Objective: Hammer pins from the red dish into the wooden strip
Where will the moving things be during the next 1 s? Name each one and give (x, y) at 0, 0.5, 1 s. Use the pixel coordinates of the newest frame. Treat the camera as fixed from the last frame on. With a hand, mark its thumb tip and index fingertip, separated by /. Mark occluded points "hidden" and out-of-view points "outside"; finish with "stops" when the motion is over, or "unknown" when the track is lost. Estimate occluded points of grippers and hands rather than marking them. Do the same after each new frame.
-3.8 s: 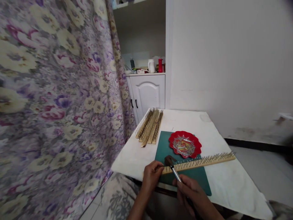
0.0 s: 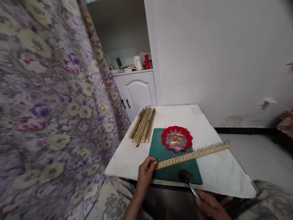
claw hammer with metal shaft: (190, 186) (190, 186) (185, 182)
right hand: (195, 197)/(193, 205) (194, 197)/(193, 205) (189, 193)/(188, 200)

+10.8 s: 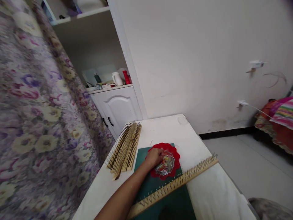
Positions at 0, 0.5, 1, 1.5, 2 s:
small metal pin: hidden (155, 156) (133, 196) (138, 210) (140, 209)
left hand: (161, 158)/(162, 159) (156, 157)/(155, 159) (134, 190)/(133, 190) (137, 214)/(138, 215) (138, 213)/(141, 215)

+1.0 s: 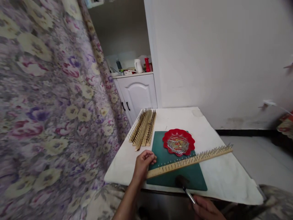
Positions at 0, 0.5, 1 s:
small metal pin: (155, 159) (158, 169) (160, 169)
left hand: (156, 155)/(154, 155) (157, 171)/(158, 172) (158, 171)/(160, 173)

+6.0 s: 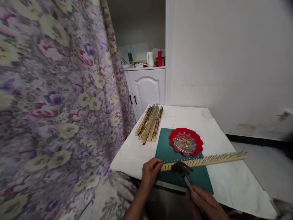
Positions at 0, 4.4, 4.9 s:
claw hammer with metal shaft: (186, 178) (203, 191) hidden
small metal pin: hidden (179, 192) (162, 168)
left hand: (161, 164)/(163, 165) (178, 191)/(176, 192) (162, 168)/(163, 172)
right hand: (191, 191)/(187, 203) (202, 210)/(201, 212) unknown

